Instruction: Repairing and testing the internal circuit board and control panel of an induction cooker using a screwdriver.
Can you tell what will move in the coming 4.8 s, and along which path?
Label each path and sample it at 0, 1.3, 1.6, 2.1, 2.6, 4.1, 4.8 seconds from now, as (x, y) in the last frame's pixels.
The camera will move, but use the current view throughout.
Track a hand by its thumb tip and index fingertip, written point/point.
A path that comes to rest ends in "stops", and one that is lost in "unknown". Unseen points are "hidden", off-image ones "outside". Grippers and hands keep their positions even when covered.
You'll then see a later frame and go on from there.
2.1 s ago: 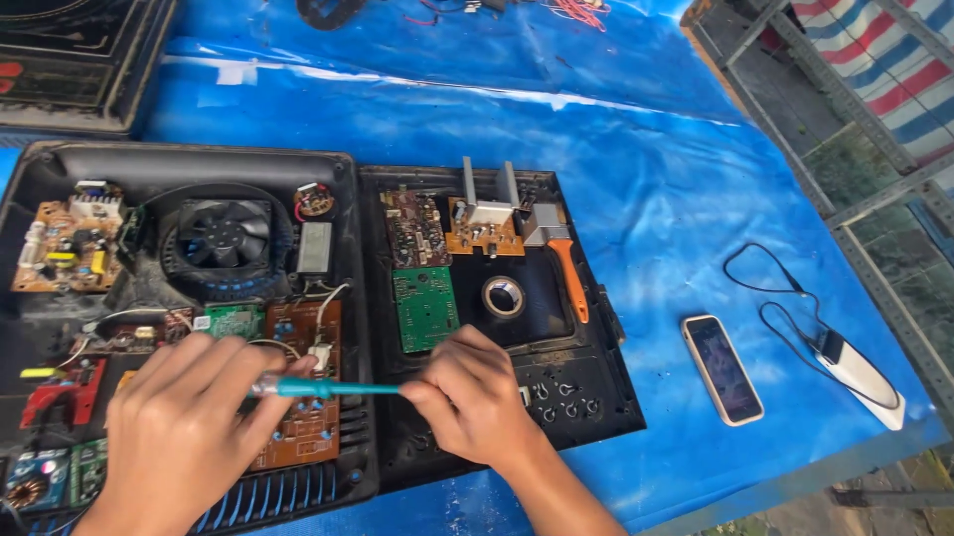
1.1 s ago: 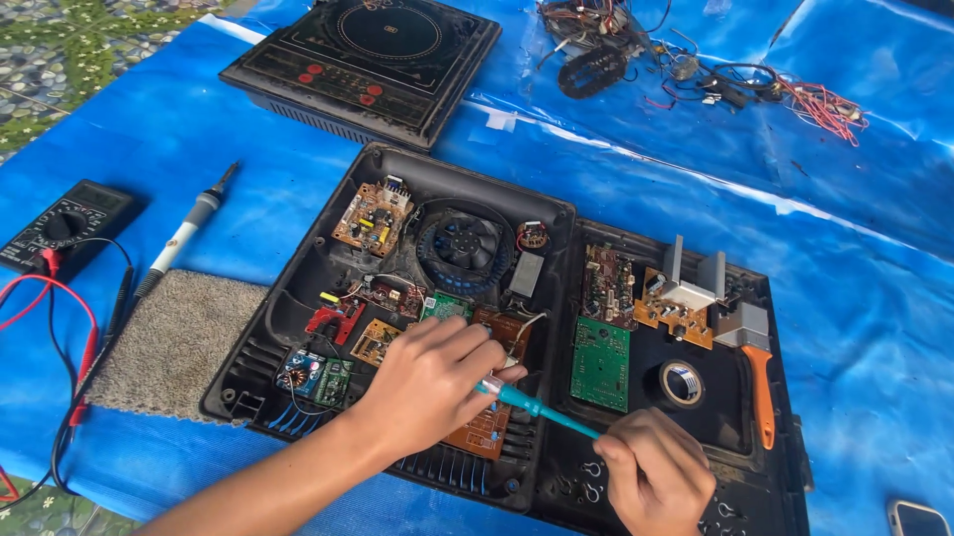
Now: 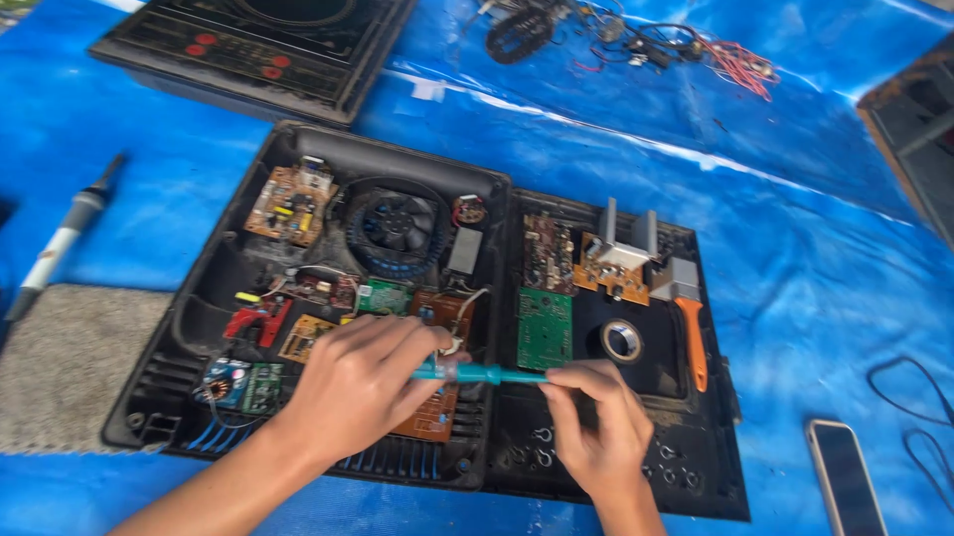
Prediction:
teal tester screwdriver: (474, 374) (687, 325) (682, 323) (641, 325) (639, 325) (627, 326) (622, 329)
left hand: (451, 367)/(442, 354) outside/(527, 470) outside/(502, 470) outside/(485, 472) outside/(486, 471) (493, 514)/(478, 476) (496, 523)/(476, 477)
right hand: (548, 391)/(547, 378) (682, 329)/(763, 308) (678, 323)/(743, 307) (631, 322)/(676, 304) (633, 321)/(679, 304) (648, 321)/(670, 299) (632, 323)/(656, 326)

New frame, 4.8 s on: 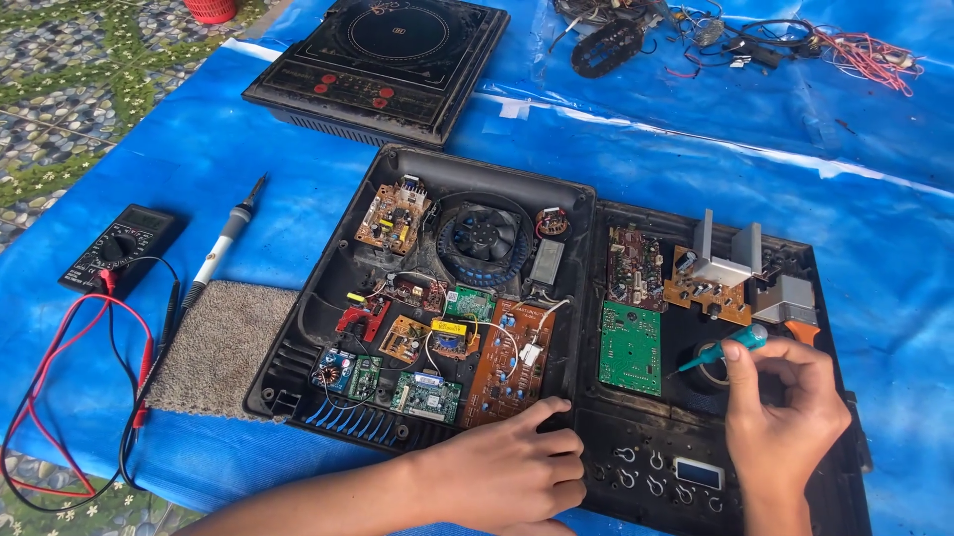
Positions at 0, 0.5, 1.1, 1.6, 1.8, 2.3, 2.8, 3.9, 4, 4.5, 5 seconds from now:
right hand: (731, 346)/(760, 350) (730, 345)/(753, 352) (721, 348)/(744, 347) (728, 353)/(743, 354) (729, 357)/(744, 355) (731, 356)/(754, 357) (737, 351)/(751, 317) (747, 348)/(757, 326) (761, 348)/(761, 317) (733, 347)/(759, 338) (732, 346)/(748, 339)

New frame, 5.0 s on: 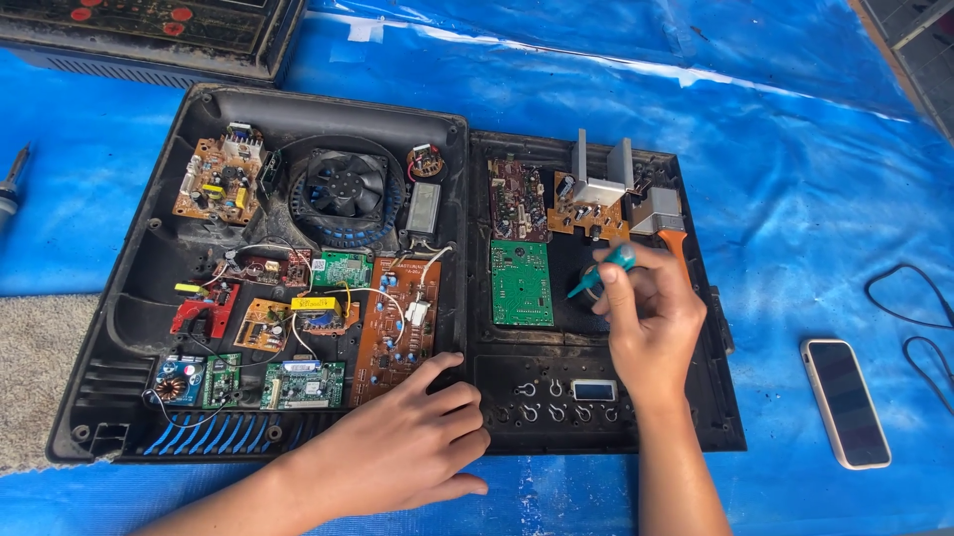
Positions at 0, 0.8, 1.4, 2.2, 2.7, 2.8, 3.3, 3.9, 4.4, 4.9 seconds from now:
teal tester screwdriver: (599, 274) (626, 275) (620, 274) (600, 273) (613, 278) (622, 281) (580, 317) (570, 305) (570, 308) (559, 309)
left hand: (482, 491)/(461, 444) (465, 448)/(475, 432) (482, 475)/(481, 433) (485, 430)/(468, 432) (481, 468)/(468, 440) (489, 483)/(470, 440) stops
right hand: (604, 269)/(617, 259) (611, 280)/(628, 277) (600, 280)/(625, 284) (576, 276)/(597, 281) (610, 271)/(624, 245) (625, 272)/(654, 241) (582, 300)/(606, 276) (565, 300)/(588, 276) (570, 301)/(590, 276) (555, 306)/(578, 286)

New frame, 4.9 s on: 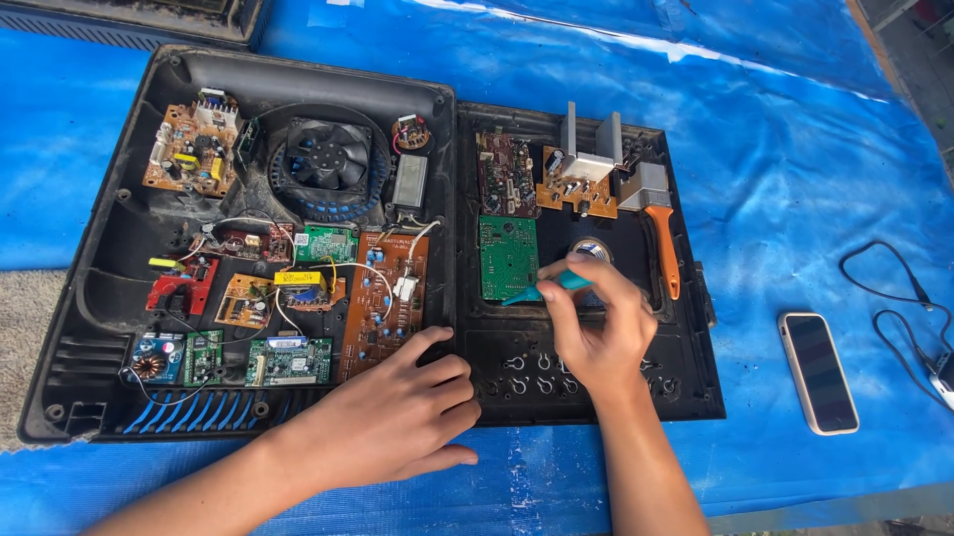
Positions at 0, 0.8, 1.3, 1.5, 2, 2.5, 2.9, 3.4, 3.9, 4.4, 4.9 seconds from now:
teal tester screwdriver: (546, 287) (549, 278) (535, 279) (535, 284) (530, 286) (525, 286) (533, 284) (553, 279) (551, 275) (560, 289) (568, 297)
right hand: (541, 284)/(564, 264) (549, 273)/(567, 245) (532, 277)/(552, 246) (538, 279)/(567, 258) (530, 284)/(563, 264) (525, 284)/(557, 262) (530, 280)/(561, 258) (548, 268)/(566, 244) (557, 269)/(565, 239) (566, 277)/(572, 252) (579, 272)/(587, 256)

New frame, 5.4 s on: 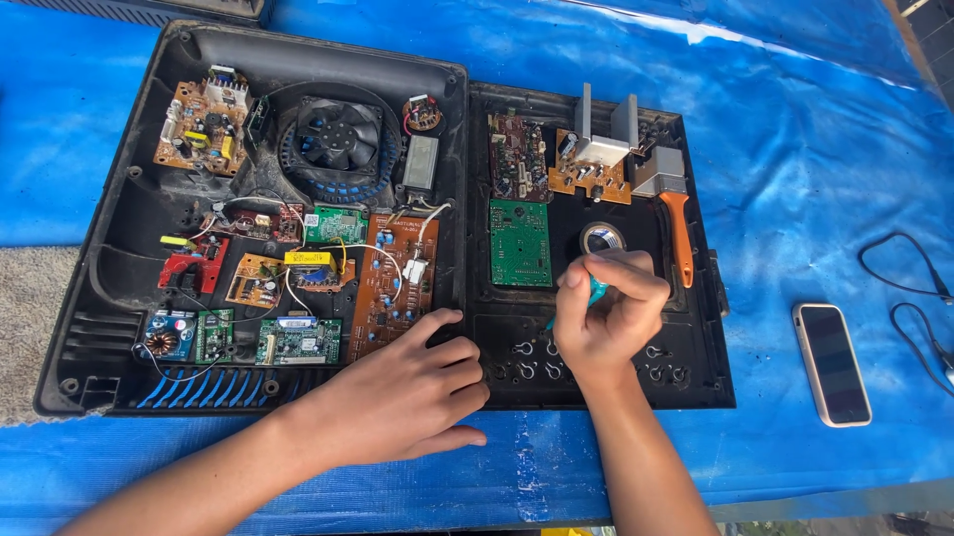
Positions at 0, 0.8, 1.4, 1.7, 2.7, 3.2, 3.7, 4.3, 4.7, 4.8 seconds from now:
teal tester screwdriver: (581, 299) hidden hidden (576, 321) (599, 320) (604, 316) (614, 312) (608, 314) (609, 330) (609, 333)
left hand: (484, 442)/(460, 399) (475, 443)/(462, 394) (467, 426)/(455, 401) (463, 420)/(454, 405) (463, 418)/(447, 410) (462, 415)/(448, 411) (459, 413)/(447, 409) (451, 409)/(446, 410) stops
right hand: (577, 270)/(595, 267) (586, 317)/(572, 357) (557, 301)/(554, 345) (611, 275)/(593, 330) (664, 267)/(633, 320) (674, 261)/(645, 314) (689, 261)/(657, 310) (674, 261)/(646, 307) (564, 294)/(558, 338) (600, 285)/(582, 333)

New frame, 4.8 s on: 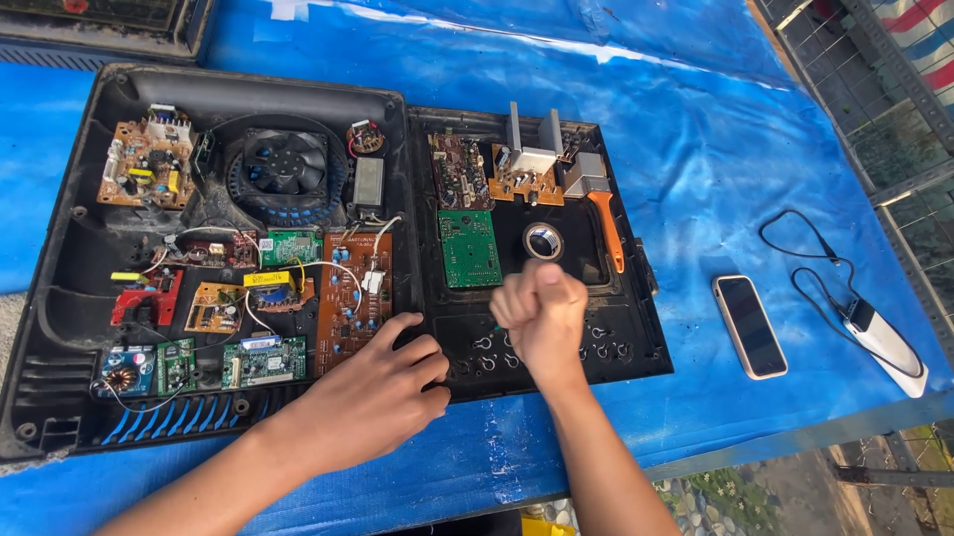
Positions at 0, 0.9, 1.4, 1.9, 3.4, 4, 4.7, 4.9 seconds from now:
teal tester screwdriver: (559, 315) (564, 345) (569, 328) (626, 87) (436, 267) (515, 296) hidden hidden
left hand: (425, 403)/(421, 403) (435, 410)/(423, 404) (436, 409)/(421, 405) (431, 413)/(414, 406) (417, 400)/(419, 401) (419, 397)/(422, 399) (414, 400)/(425, 401) (420, 399)/(443, 392)
right hand: (543, 268)/(535, 314) (504, 344)/(499, 332) (522, 341)/(514, 324) (535, 110)/(600, 26) (413, 230)/(444, 284) (534, 249)/(530, 303) (439, 337)/(456, 365) (419, 346)/(444, 369)

